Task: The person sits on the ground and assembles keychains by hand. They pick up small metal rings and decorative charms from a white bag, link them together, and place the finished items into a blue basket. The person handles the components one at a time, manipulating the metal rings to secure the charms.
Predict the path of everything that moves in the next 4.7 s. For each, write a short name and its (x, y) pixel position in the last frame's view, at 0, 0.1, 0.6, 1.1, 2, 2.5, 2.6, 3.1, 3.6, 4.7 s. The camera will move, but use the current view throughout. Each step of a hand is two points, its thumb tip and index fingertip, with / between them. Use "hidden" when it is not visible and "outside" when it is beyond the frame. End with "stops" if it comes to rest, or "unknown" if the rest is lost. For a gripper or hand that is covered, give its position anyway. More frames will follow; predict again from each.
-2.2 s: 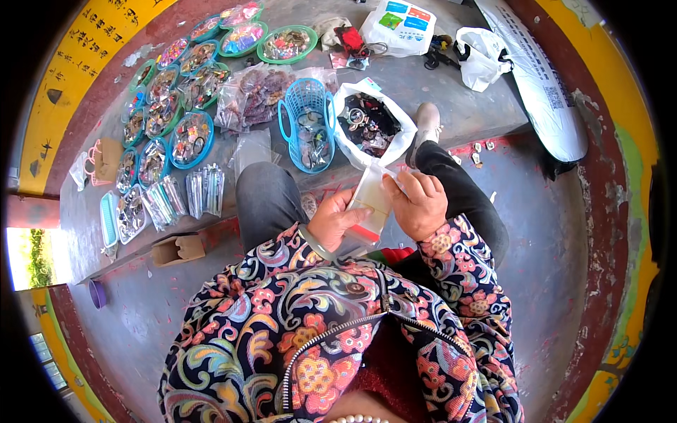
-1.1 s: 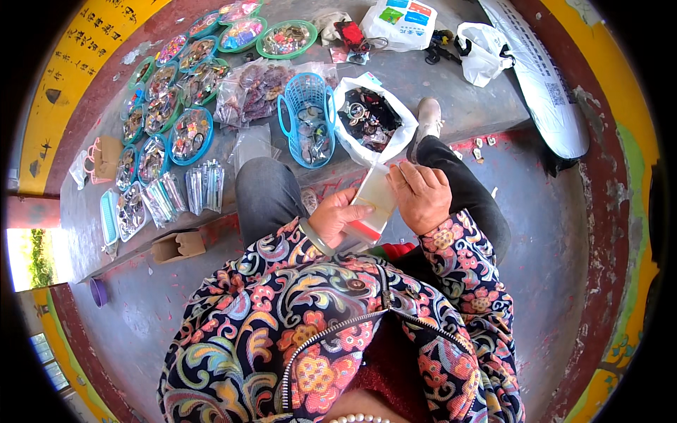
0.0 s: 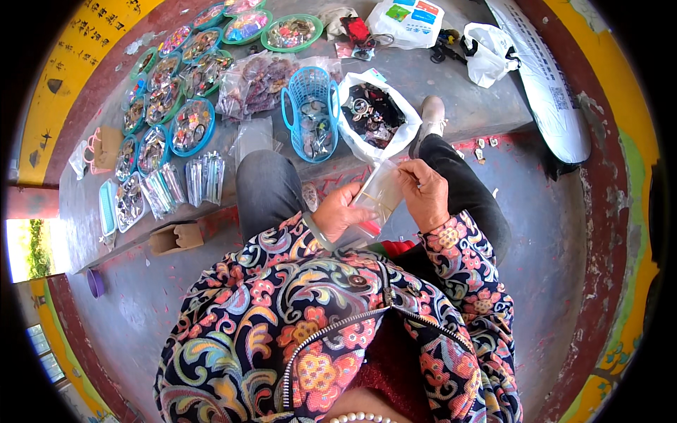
banded stack of clear zip bags: (378, 199) (378, 199) (363, 179) (221, 150) (252, 143) stops
single small clear zip bag: (387, 186) (389, 187) hidden hidden hidden hidden hidden (422, 147) (366, 154) (371, 160)
left hand: (373, 214)/(379, 193) (375, 218)/(380, 196) (356, 201)/(361, 179) (224, 158)/(219, 148) (249, 169)/(247, 167) (241, 164)/(244, 161) (239, 163)/(242, 159) (307, 158)/(313, 153) (353, 143)/(371, 154) (359, 169)/(364, 170)
right hand: (400, 174)/(402, 170) (403, 173)/(406, 169) (517, 191)/(514, 178) unknown

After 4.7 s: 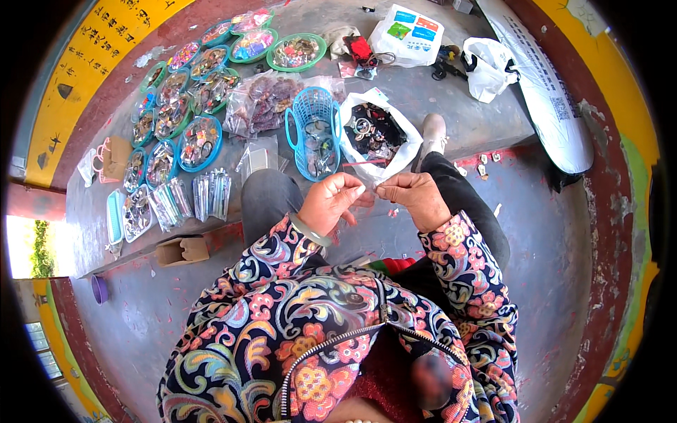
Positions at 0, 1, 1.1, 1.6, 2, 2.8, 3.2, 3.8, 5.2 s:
single small clear zip bag: (369, 180) (367, 202) (367, 203) (365, 202) (365, 201) (359, 191) (358, 199) (364, 204) (364, 209)
left hand: (358, 189)/(363, 190) (351, 183)/(365, 184) (351, 182)/(366, 184) (351, 189)/(361, 189) (353, 191)/(360, 192) (354, 188)/(363, 184) (351, 188)/(353, 187) (357, 199)/(357, 199) (353, 197)/(349, 195)
right hand: (382, 191)/(379, 191) (375, 206)/(380, 205) (374, 207)/(380, 206) (372, 210)/(377, 208) (371, 211)/(378, 207) (382, 203)/(380, 194) (376, 206)/(372, 183) (376, 204)/(371, 202) (377, 199)/(373, 198)

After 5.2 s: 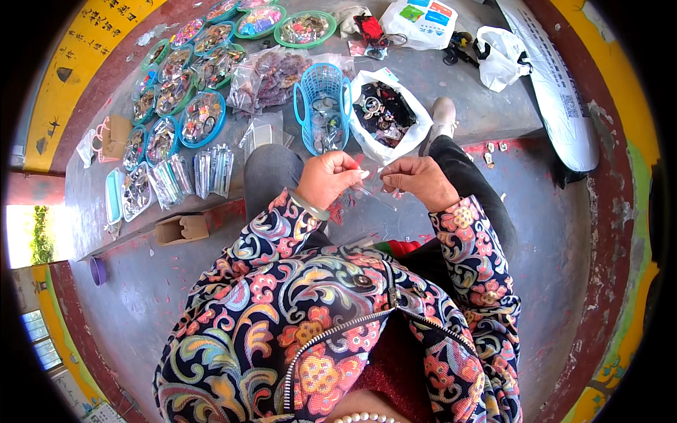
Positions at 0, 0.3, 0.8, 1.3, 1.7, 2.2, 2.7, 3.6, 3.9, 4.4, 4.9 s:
single small clear zip bag: (374, 188) (373, 182) (381, 170) (367, 169) (367, 177) (377, 181) (377, 173) (375, 189) (370, 191) (366, 194) (367, 187)
left hand: (363, 175)/(359, 173) (371, 187)/(363, 184) (379, 182)/(384, 181) (365, 169)/(367, 171) (366, 176)/(365, 177) (371, 184)/(370, 176) (361, 178)/(366, 177) (368, 196)/(376, 184) (374, 202)/(382, 180) (375, 204)/(382, 179) (364, 197)/(372, 176)
right hand: (388, 179)/(383, 177) (384, 182)/(379, 177) (397, 159)/(391, 161) (388, 173)/(382, 171) (390, 184)/(381, 161) (383, 190)/(379, 188) (389, 179)/(390, 170) (382, 195)/(378, 193) (381, 195)/(381, 200) (378, 196)/(379, 201) (383, 190)/(377, 188)

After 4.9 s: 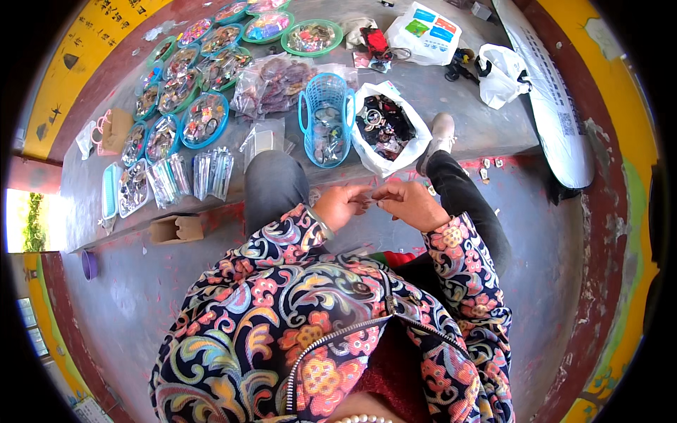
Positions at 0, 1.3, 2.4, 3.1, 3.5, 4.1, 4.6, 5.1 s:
single small clear zip bag: (366, 198) (347, 177) (353, 182) (366, 186) (373, 194) (375, 196) stops
black loop with charms: hidden hidden (416, 126) (390, 193) (390, 201) (387, 202) stops
left hand: (363, 207)/(371, 188) (350, 181)/(352, 180) (352, 182)/(352, 186) (363, 188)/(363, 182) (369, 197)/(368, 195) (369, 203)/(373, 197) (376, 206)/(380, 202) (379, 205)/(384, 203)
right hand: (383, 202)/(377, 200) (402, 141)/(404, 142) (431, 119)/(431, 119) (397, 192)/(390, 185) (401, 195)/(391, 190) (398, 199)/(390, 193) (392, 201)/(390, 196) (389, 198)/(390, 193)

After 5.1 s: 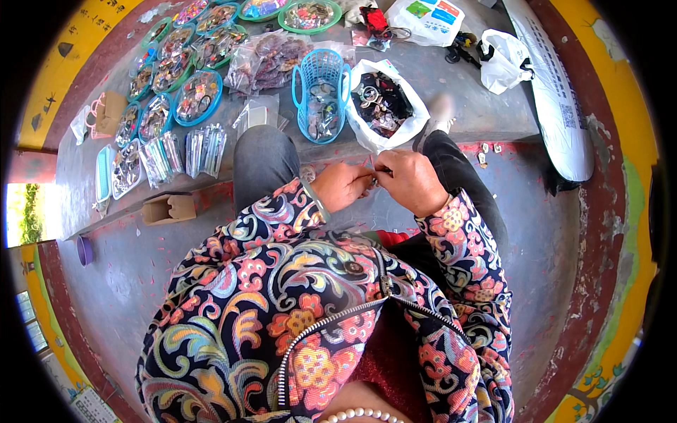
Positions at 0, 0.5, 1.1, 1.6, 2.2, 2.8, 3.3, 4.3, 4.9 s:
black loop with charms: (376, 178) (377, 179) (384, 181) (379, 179) (379, 179) (374, 181) (372, 183) (373, 160) (369, 184)
left hand: (373, 181)/(378, 179) (368, 179)/(375, 180) (365, 175)/(376, 178) (367, 175)/(377, 178) (363, 175)/(376, 174) (367, 178)/(380, 174) (368, 175)/(382, 172) (355, 158)/(372, 156) (364, 173)/(378, 170)
right hand: (383, 172)/(384, 168) (386, 175)/(379, 169) (387, 169)/(388, 168) (386, 173)/(383, 167) (382, 172)/(378, 169) (382, 174)/(385, 174) (383, 179)/(381, 178) (383, 167)/(379, 143) (382, 175)/(376, 169)

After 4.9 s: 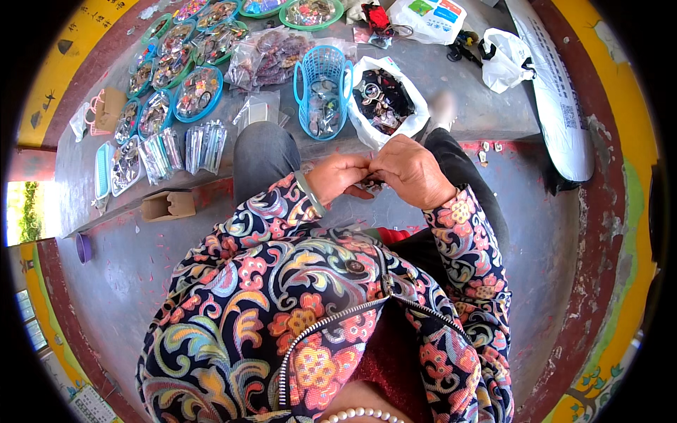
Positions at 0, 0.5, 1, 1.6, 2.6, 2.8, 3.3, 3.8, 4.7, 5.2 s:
single small clear zip bag: (369, 183) (367, 180) (365, 163) (368, 173) (380, 148) (380, 154) (379, 158) (376, 142) (369, 143) (367, 146)
black loop with charms: (371, 182) (366, 181) (365, 162) (368, 173) (383, 146) (383, 151) (383, 155) (382, 141) (375, 143) (372, 145)
left hand: (366, 171)/(380, 167) (362, 163)/(377, 161) (351, 149)/(370, 145) (361, 156)/(379, 154) (366, 152)/(373, 146) (362, 155)/(370, 150) (365, 160)/(374, 146) (366, 161)/(373, 150) (358, 148)/(363, 144) (359, 152)/(365, 147)
right hand: (385, 173)/(379, 167) (380, 176)/(373, 171) (398, 156)/(379, 148) (391, 180)/(371, 167) (385, 150)/(380, 142) (384, 164)/(385, 137) (385, 170)/(383, 142) (391, 141)/(379, 142) (381, 154)/(372, 144) (383, 160)/(372, 159)

